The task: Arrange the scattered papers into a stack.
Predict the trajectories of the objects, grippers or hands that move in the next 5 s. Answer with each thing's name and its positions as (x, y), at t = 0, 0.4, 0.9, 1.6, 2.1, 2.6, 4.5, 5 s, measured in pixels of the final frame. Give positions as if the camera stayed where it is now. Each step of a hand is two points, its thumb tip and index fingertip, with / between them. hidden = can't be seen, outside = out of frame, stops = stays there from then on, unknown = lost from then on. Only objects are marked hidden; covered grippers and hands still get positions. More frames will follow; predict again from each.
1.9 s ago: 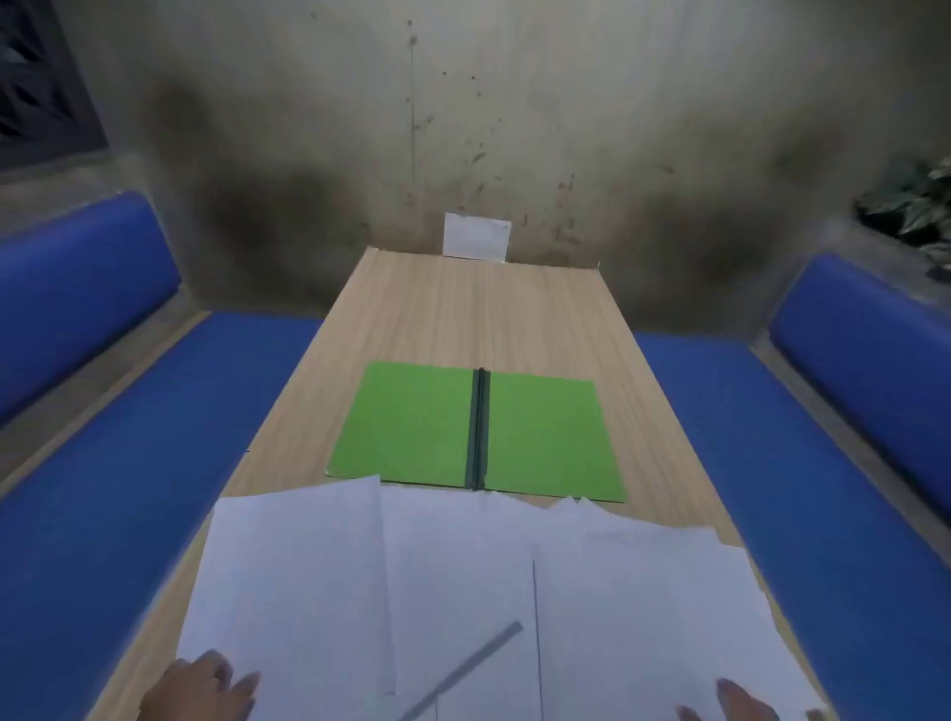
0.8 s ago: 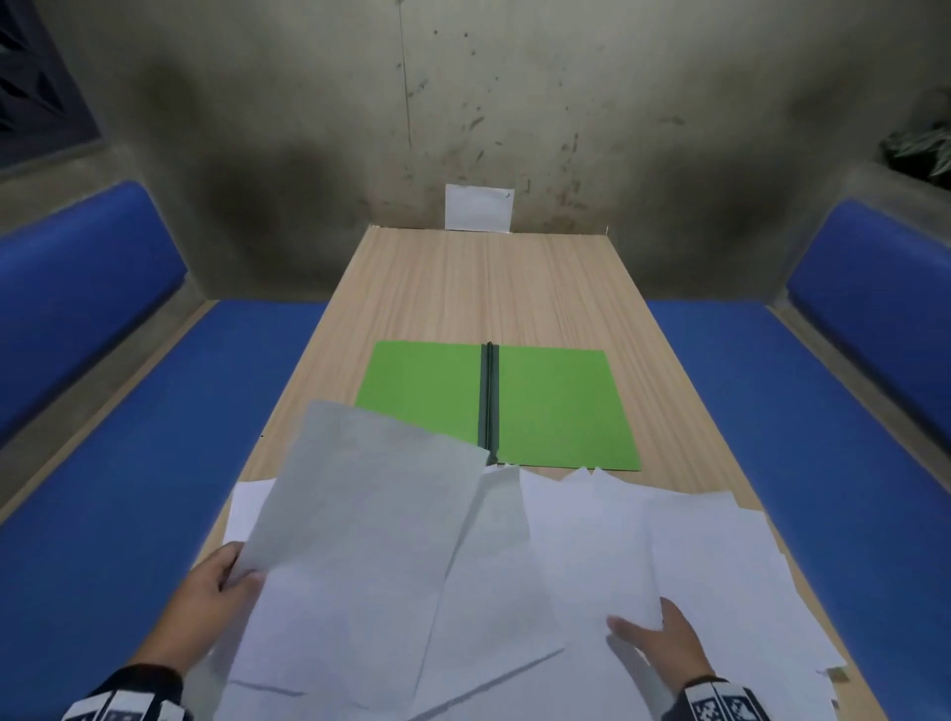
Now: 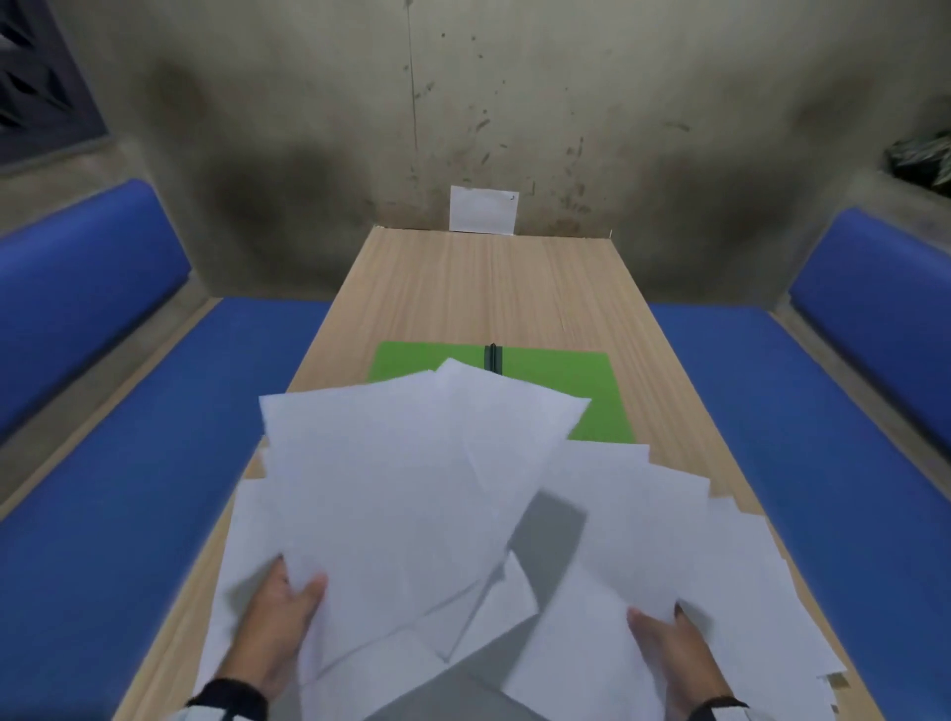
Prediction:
stack of white papers: (401, 513) (506, 596) (389, 555) (531, 532) (535, 564) (467, 587) (331, 493) (315, 386)
loose white paper sheets: (609, 572) (611, 582) (724, 464) hidden hidden hidden hidden hidden
loose white paper sheets: hidden hidden hidden hidden (704, 589) (652, 603) hidden hidden
left hand: (323, 584)/(323, 551) (414, 637)/(426, 608) (311, 573)/(317, 548) (401, 516)/(432, 506) (468, 589)/(464, 555) (374, 592)/(361, 580) (237, 494)/(253, 478) (252, 419)/(259, 411)
right hand: (613, 603)/(621, 595) (595, 606)/(602, 607) (802, 494)/(776, 489) (608, 545)/(611, 530) (576, 583)/(579, 569) (665, 647)/(678, 643) unknown

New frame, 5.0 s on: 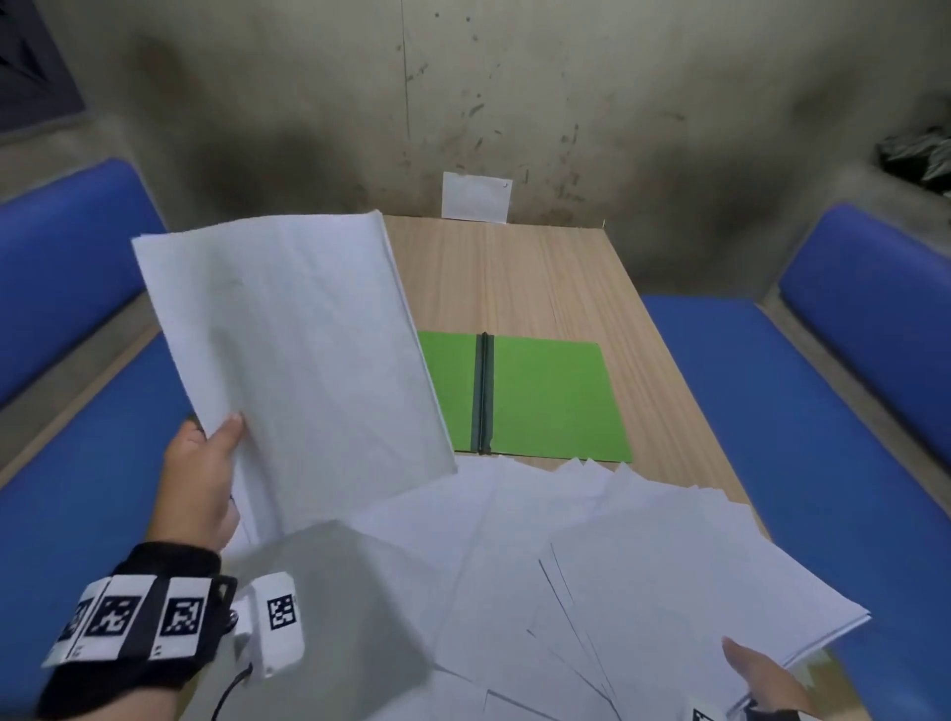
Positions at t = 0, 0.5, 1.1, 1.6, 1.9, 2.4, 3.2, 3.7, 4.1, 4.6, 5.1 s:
stack of white papers: (305, 372) (499, 579) (471, 569) (401, 589) (409, 590) (409, 594) (425, 530) (536, 540) (527, 490) (512, 541) (402, 535)
loose white paper sheets: hidden (701, 594) (659, 598) (659, 614) (667, 619) (681, 629) (752, 537) hidden hidden hidden hidden
loose white paper sheets: hidden hidden hidden hidden hidden hidden hidden (755, 590) (755, 590) (755, 590) (679, 590)
left hand: (240, 405)/(246, 396) (440, 557)/(430, 548) (412, 568)/(406, 544) (336, 599)/(332, 573) (341, 602)/(339, 578) (341, 604)/(338, 579) (355, 531)/(359, 496) (459, 542)/(462, 529) (451, 528)/(435, 501) (468, 564)/(456, 553) (349, 469)/(344, 469)

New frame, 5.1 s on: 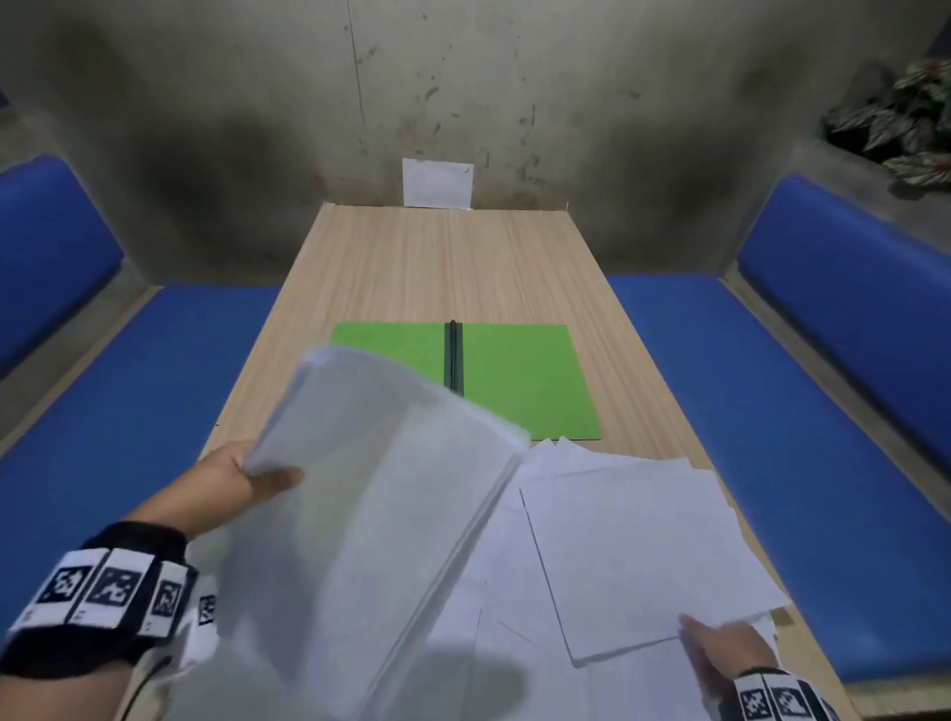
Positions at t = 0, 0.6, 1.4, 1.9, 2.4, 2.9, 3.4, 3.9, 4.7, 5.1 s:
stack of white papers: (371, 528) (387, 565) (362, 558) (361, 590) (372, 584) (358, 564) (345, 535) (323, 513) (476, 487) (458, 518)
loose white paper sheets: (646, 557) (662, 559) (655, 595) (602, 579) (594, 571) (587, 551) (526, 584) (598, 531) hidden hidden
left hand: (313, 466)/(307, 467) (358, 570)/(373, 548) (316, 528)/(303, 484) (309, 579)/(290, 569) (318, 575)/(305, 563) (282, 540)/(293, 520) (273, 516)/(270, 512) (251, 503)/(257, 489) (392, 496)/(369, 467) (390, 499)/(377, 463)
right hand: (679, 608)/(693, 649) (733, 612)/(731, 607) (771, 618)/(757, 607) (673, 597)/(698, 604) (664, 588)/(663, 584) (648, 526)/(643, 520) (595, 572)/(593, 542) (660, 519)/(657, 497) (551, 507)/(557, 495) (541, 494)/(542, 461)

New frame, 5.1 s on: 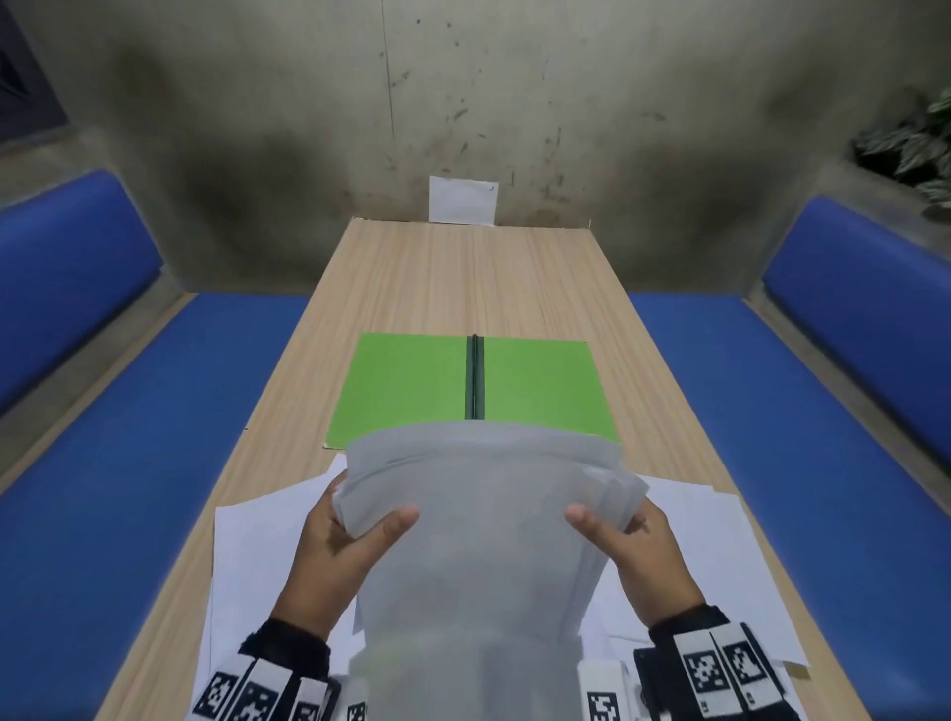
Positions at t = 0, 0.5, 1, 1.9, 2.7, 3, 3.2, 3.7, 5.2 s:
stack of white papers: (483, 528) (479, 531) (483, 533) (412, 520) (362, 601) (372, 618) (385, 637) (383, 579) (312, 530)
loose white paper sheets: hidden hidden hidden (558, 598) (515, 596) (582, 543) (632, 564) (630, 605) (624, 612)
left hand: (418, 506)/(405, 471) (379, 445)/(360, 443) (428, 569)/(422, 567) (353, 522)/(350, 535) (301, 601)/(295, 599) (298, 612)/(303, 610) (314, 610)/(321, 607) (343, 595)/(353, 584) (245, 540)/(238, 525)
right hand: (567, 507)/(566, 476) (574, 447)/(581, 476) (532, 570)/(548, 531) (590, 585)/(587, 582) (564, 599)/(571, 603) (650, 570)/(641, 564) (696, 601)/(688, 585) (687, 630)/(695, 639) (695, 639)/(703, 638)

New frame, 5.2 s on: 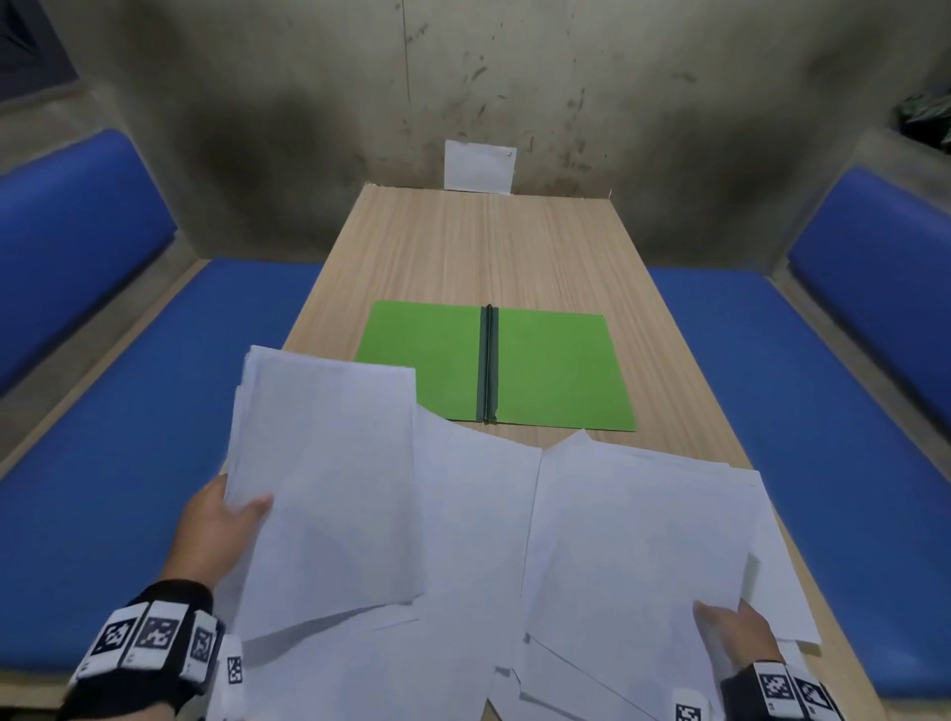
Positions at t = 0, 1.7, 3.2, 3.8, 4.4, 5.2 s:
stack of white papers: (327, 491) (224, 234) (394, 540) (489, 511) (510, 428) (491, 490)
loose white paper sheets: (632, 580) (488, 579) (692, 434) hidden hidden hidden
left hand: (263, 497)/(255, 482) (106, 331)/(134, 332) (340, 546)/(326, 530) (428, 517)/(420, 487) (453, 499)/(422, 433) (404, 474)/(392, 415)
right hand: (701, 608)/(709, 608) (591, 591)/(582, 585) (735, 450)/(733, 452) (587, 489)/(573, 475) (582, 470)/(581, 451) (580, 455)/(581, 423)

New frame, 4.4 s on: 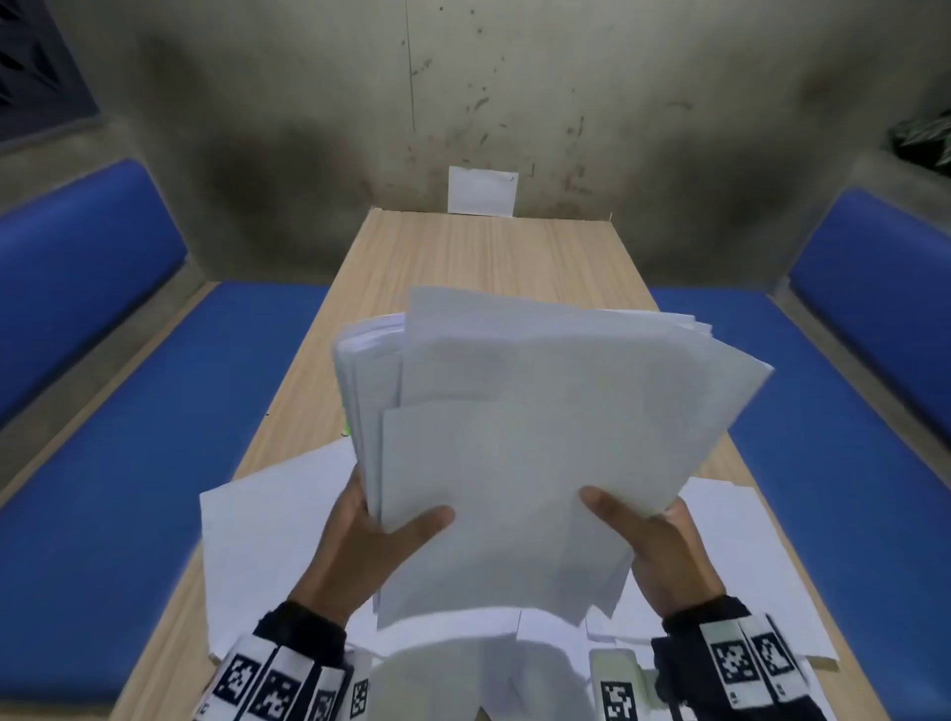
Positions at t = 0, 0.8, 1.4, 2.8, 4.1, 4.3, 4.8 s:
stack of white papers: (513, 453) (495, 517) (457, 493) (404, 599) (378, 575) (374, 564) (366, 437)
loose white paper sheets: (743, 557) (743, 557) (743, 557) (679, 631) (598, 612) (587, 600) (595, 569)
left hand: (457, 525)/(426, 459) (408, 502)/(397, 441) (387, 490)/(389, 504) (342, 604)/(331, 594) (308, 562)/(307, 541) (302, 553)/(301, 529) (312, 472)/(321, 472)
right hand: (585, 495)/(584, 476) (583, 481)/(583, 448) (624, 584)/(630, 567) (729, 645)/(770, 639) (602, 588)/(634, 616) (628, 594)/(634, 598) (618, 550)/(617, 557)

